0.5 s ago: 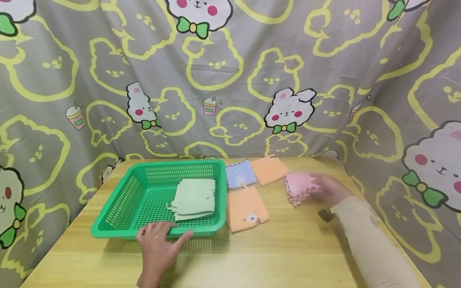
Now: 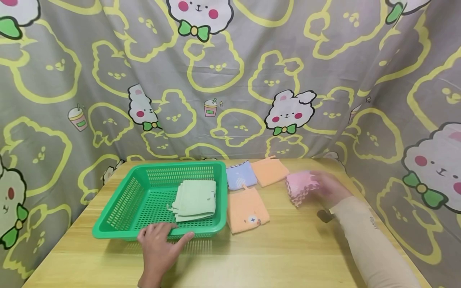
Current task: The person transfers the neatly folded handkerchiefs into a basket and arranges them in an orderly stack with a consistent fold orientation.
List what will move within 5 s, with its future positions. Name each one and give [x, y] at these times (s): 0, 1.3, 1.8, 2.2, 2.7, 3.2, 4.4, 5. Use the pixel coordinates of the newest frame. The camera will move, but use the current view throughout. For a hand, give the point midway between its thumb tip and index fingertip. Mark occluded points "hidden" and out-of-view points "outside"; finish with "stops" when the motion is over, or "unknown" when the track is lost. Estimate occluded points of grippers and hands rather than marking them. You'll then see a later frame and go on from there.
pink handkerchief with checkered trim: [303, 186] [301, 179] [299, 177] [298, 176] [297, 175] [295, 174] [288, 172] [284, 172]
right hand: [313, 177] [310, 169] [308, 167] [307, 166] [304, 165] [302, 164] [295, 162] [291, 161]

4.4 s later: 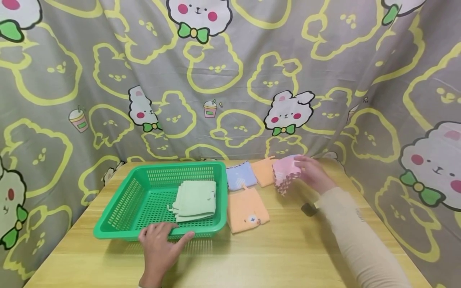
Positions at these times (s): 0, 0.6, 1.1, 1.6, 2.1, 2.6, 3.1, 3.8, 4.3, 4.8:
pink handkerchief with checkered trim: [287, 171] [283, 171] [279, 171] [276, 171] [272, 170] [270, 170] [269, 170] [265, 169] [262, 167] [259, 166]
right hand: [294, 162] [291, 161] [286, 162] [284, 161] [280, 161] [278, 160] [276, 161] [272, 159] [269, 157] [266, 155]

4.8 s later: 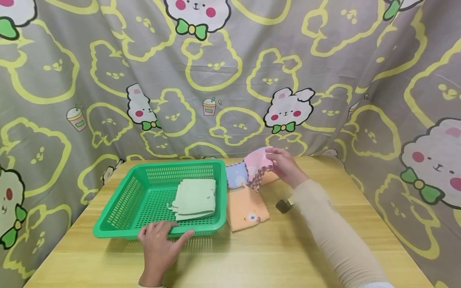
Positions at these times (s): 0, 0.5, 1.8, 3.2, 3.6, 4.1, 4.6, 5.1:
pink handkerchief with checkered trim: [259, 164] [256, 163] [247, 162] [235, 164] [232, 163] [227, 163] [222, 164] [219, 168]
right hand: [266, 153] [263, 152] [254, 151] [241, 152] [240, 151] [234, 153] [229, 155] [224, 161]

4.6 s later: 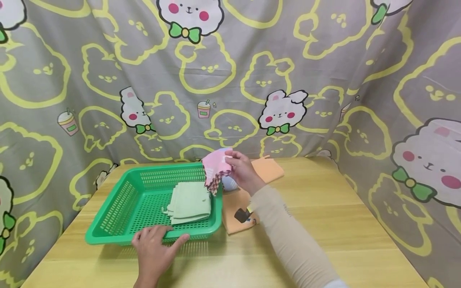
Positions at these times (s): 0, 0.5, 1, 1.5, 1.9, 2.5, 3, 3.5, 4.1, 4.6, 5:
pink handkerchief with checkered trim: [217, 166] [214, 170] [209, 174] [202, 176] [196, 176] [176, 188] [185, 195] [189, 194] stops
right hand: [224, 157] [219, 163] [213, 167] [204, 168] [197, 170] [184, 183] [188, 182] [192, 178] [190, 181] [190, 181] [195, 176]

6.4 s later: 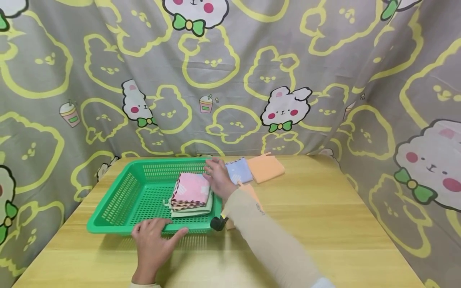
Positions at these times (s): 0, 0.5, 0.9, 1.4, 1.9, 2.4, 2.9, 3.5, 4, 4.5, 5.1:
right hand: [208, 159] [240, 152] [263, 154] [276, 165] [276, 175] [273, 176] [268, 175] [271, 174] [273, 173] [274, 176] [280, 177]

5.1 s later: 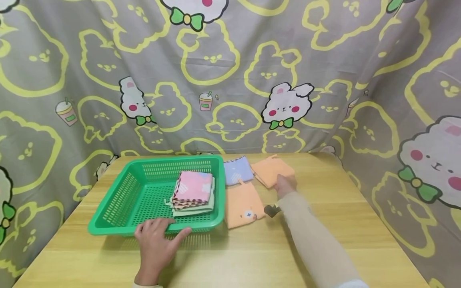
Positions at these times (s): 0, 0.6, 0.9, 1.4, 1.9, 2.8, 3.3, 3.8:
plain orange folded handkerchief: [273, 170] [273, 171] [273, 171] [273, 170] [273, 169] [275, 166] [276, 164] [279, 163]
right hand: [282, 175] [279, 177] [279, 177] [281, 178] [280, 173] [280, 166] [282, 163] [283, 160]

